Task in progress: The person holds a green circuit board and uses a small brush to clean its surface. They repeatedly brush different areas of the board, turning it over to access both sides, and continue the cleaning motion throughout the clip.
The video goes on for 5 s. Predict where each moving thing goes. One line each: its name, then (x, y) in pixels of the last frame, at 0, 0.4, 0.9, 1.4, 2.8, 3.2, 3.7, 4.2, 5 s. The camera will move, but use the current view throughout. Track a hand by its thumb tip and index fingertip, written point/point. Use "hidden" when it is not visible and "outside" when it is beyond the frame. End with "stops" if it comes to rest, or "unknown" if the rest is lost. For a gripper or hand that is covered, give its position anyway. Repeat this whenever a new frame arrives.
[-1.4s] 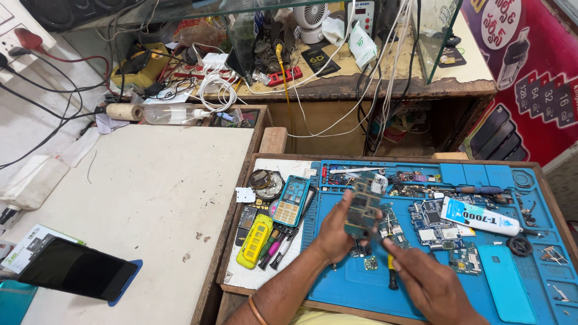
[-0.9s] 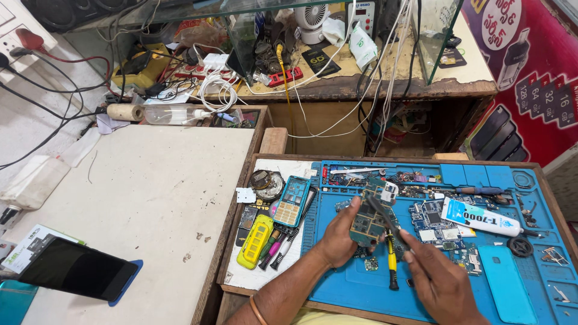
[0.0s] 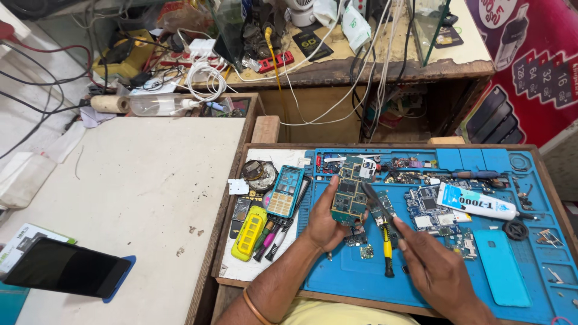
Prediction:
green circuit board: (353, 190) (336, 182) (370, 213) (355, 195) (377, 202) (400, 225) (405, 244) (382, 223) (362, 239)
small dark brush with white-striped handle: (383, 211) (362, 229) (397, 204) (366, 235) (404, 191) (404, 191) (405, 194) (406, 235) (395, 252)
left hand: (333, 177)/(369, 182) (316, 171)/(353, 170) (357, 191)/(388, 211) (333, 178)/(373, 183) (389, 229)/(378, 185) (403, 244)/(399, 206) (399, 237)/(400, 207) (379, 214)/(373, 184) (347, 236)/(344, 202)
right hand: (401, 247)/(397, 219) (387, 265)/(375, 232) (413, 243)/(411, 213) (386, 263)/(375, 236) (424, 235)/(414, 220) (426, 235)/(420, 232) (428, 229)/(418, 229) (400, 249)/(392, 243) (387, 269)/(385, 254)

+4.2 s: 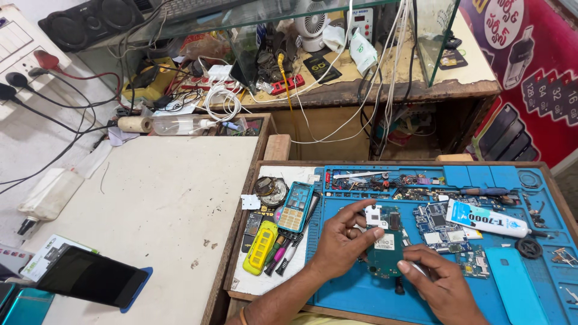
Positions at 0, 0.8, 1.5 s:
green circuit board: (384, 241) (364, 256) (354, 247)
small dark brush with white-striped handle: (409, 253) (399, 271) (374, 251)
left hand: (379, 232)/(374, 202) (348, 254)/(346, 220) (374, 275)/(336, 211)
right hand: (403, 267)/(395, 262) (391, 288)/(389, 273) (379, 288)/(385, 272)

